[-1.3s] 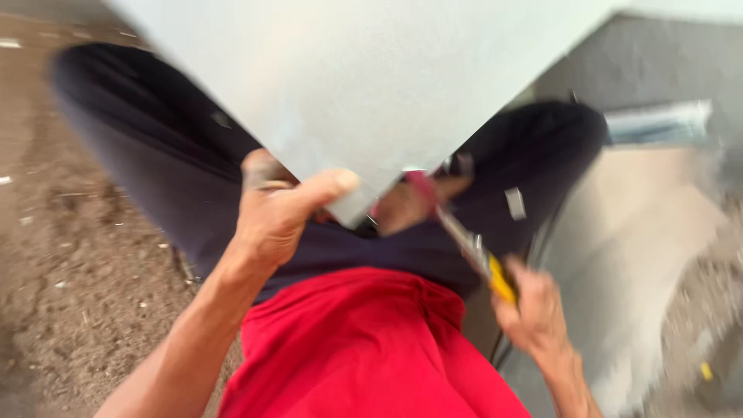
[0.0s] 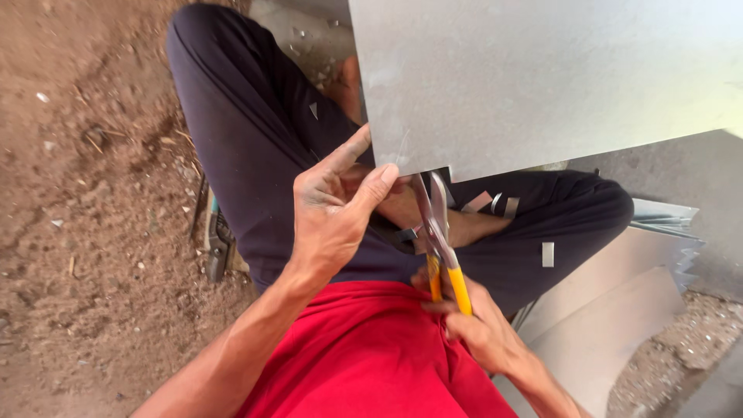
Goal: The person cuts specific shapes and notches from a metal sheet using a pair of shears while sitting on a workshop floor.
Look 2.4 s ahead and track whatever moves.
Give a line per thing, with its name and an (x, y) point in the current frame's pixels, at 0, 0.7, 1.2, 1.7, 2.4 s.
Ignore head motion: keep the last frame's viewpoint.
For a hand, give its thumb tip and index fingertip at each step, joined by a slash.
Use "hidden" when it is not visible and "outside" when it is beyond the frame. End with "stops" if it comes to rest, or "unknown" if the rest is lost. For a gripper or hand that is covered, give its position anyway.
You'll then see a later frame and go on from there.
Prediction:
large gray metal sheet: (534, 58) (509, 65) (552, 122) (561, 130) (610, 91)
yellow-handled metal shears: (445, 250) (442, 218) (497, 276) (505, 269) (499, 318)
left hand: (390, 165)/(377, 116) (384, 172)/(377, 129) (499, 214)/(490, 171) (516, 226)/(510, 185) (545, 213)/(561, 177)
right hand: (454, 321)/(423, 274) (452, 272)/(445, 267) (489, 344)/(469, 289) (499, 319)/(492, 316) (492, 366)/(488, 351)

